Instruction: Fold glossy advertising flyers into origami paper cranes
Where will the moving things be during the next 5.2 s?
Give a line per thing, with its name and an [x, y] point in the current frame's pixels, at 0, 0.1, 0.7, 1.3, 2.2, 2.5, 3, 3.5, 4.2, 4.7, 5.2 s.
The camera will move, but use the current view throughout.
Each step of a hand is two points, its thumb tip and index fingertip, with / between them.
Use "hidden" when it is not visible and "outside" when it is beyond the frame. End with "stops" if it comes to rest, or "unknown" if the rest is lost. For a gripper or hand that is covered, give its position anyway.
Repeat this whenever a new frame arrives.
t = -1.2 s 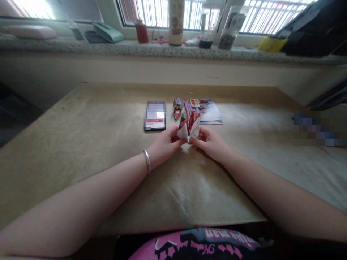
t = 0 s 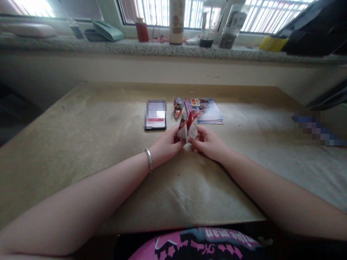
partly folded white and red flyer paper: [188, 126] [188, 127] [187, 131] [187, 135] [187, 137] [189, 137] [189, 139] [188, 136] [189, 136] [187, 138] [187, 140]
left hand: [187, 142]/[191, 133] [187, 137]/[190, 134] [189, 134]/[183, 132] [188, 131]/[183, 131] [191, 133]/[186, 133] [192, 137]/[187, 136] [191, 137]/[187, 137] [188, 139]/[189, 129] [188, 139]/[190, 123] [184, 140]/[185, 128] [184, 147]/[190, 139]
right hand: [186, 142]/[188, 135] [185, 142]/[188, 136] [187, 138]/[189, 136] [190, 134]/[193, 133] [190, 135]/[193, 135] [189, 137]/[193, 136] [191, 138]/[193, 139] [188, 137]/[192, 131] [186, 137]/[191, 135] [189, 140]/[190, 136] [189, 139]/[191, 134]

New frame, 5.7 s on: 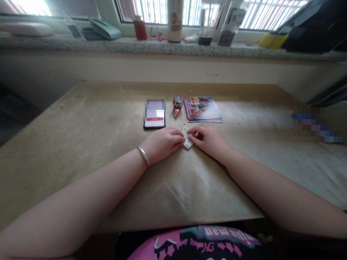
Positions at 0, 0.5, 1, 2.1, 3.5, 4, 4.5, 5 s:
left hand: [184, 144]/[185, 143] [183, 144]/[186, 143] [182, 145]/[183, 144] [176, 148]/[187, 150] stops
right hand: [189, 138]/[188, 135] [190, 138]/[184, 130] [188, 138]/[184, 128] [190, 146]/[185, 130] [195, 147]/[190, 149] [192, 141]/[184, 135] [189, 135]/[183, 129] [187, 144]/[184, 129]

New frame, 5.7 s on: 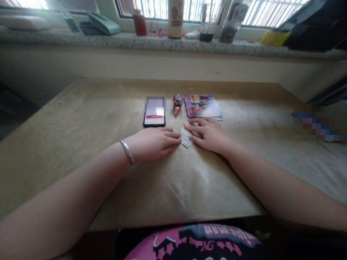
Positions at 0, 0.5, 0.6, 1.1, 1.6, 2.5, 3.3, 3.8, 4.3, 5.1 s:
left hand: [172, 148]/[182, 143] [172, 146]/[179, 144] [174, 145]/[178, 144] [181, 145]/[185, 142] [178, 141]/[182, 139] [178, 137]/[175, 138] [177, 137]/[176, 138] [177, 137]/[180, 135] [177, 138]/[179, 137] [174, 137]/[170, 139]
right hand: [189, 137]/[184, 127] [191, 136]/[190, 134] [189, 142]/[188, 136] [191, 144]/[186, 138] [192, 143]/[189, 140] [197, 140]/[197, 141] [192, 139]/[194, 140] [192, 138]/[190, 136] [193, 140]/[190, 132] [195, 140]/[195, 141]

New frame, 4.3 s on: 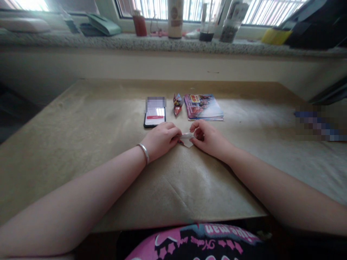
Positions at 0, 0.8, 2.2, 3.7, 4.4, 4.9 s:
left hand: [178, 138]/[179, 137] [175, 138]/[171, 139] [173, 139]/[173, 135] [180, 141]/[179, 140] [179, 138]/[179, 140] [177, 141]/[179, 143]
right hand: [194, 140]/[191, 133] [196, 140]/[196, 141] [200, 141]/[199, 142] [196, 137]/[192, 137] [190, 139]/[189, 139] [192, 140]/[189, 141]

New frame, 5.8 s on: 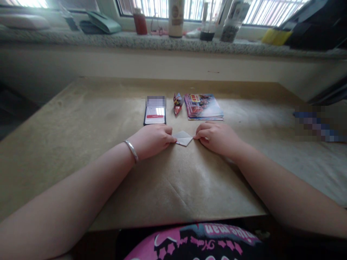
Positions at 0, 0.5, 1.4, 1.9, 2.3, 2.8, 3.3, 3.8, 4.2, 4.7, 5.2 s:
partly folded white and red flyer paper: [184, 138] [185, 139] [189, 140] [190, 141] [190, 140] [188, 139] [190, 140] [191, 142] [185, 133] stops
left hand: [171, 142]/[174, 144] [177, 140]/[181, 138] [181, 144]/[186, 142] [179, 145]/[186, 143] [178, 145]/[185, 144] [181, 146]/[185, 137] [179, 146]/[187, 140] [182, 150]/[189, 150] [181, 144]/[186, 137] [174, 144]/[179, 141] [176, 140]/[180, 138]
right hand: [200, 137]/[195, 141] [192, 140]/[187, 142] [192, 140]/[185, 134] [194, 137]/[184, 130] [195, 135]/[183, 127] [189, 139]/[188, 131] [190, 140]/[187, 131] [192, 138]/[189, 134] [191, 141]/[185, 138] [196, 139]/[193, 141] [190, 137]/[189, 129]

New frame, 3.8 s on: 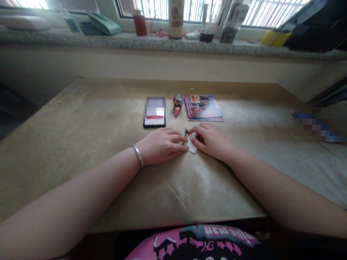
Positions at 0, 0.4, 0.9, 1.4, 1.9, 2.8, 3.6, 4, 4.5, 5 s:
partly folded white and red flyer paper: [191, 143] [185, 134] [185, 135] [185, 133] [186, 131] [185, 135] [183, 135] [183, 136] [184, 138] [184, 140]
left hand: [183, 152]/[189, 151] [181, 145]/[186, 138] [174, 145]/[179, 142] [176, 141]/[180, 139] [176, 141]/[184, 138] [178, 138]/[183, 124] [179, 137]/[179, 138] [179, 140]/[180, 141] [178, 140]/[181, 141] [174, 141]/[175, 141]
right hand: [192, 139]/[189, 135] [191, 142]/[185, 139] [196, 140]/[193, 142] [190, 138]/[189, 130] [191, 135]/[191, 129] [190, 138]/[193, 139] [190, 137]/[189, 140] [191, 140]/[186, 142] [191, 140]/[185, 141] [195, 140]/[190, 142]

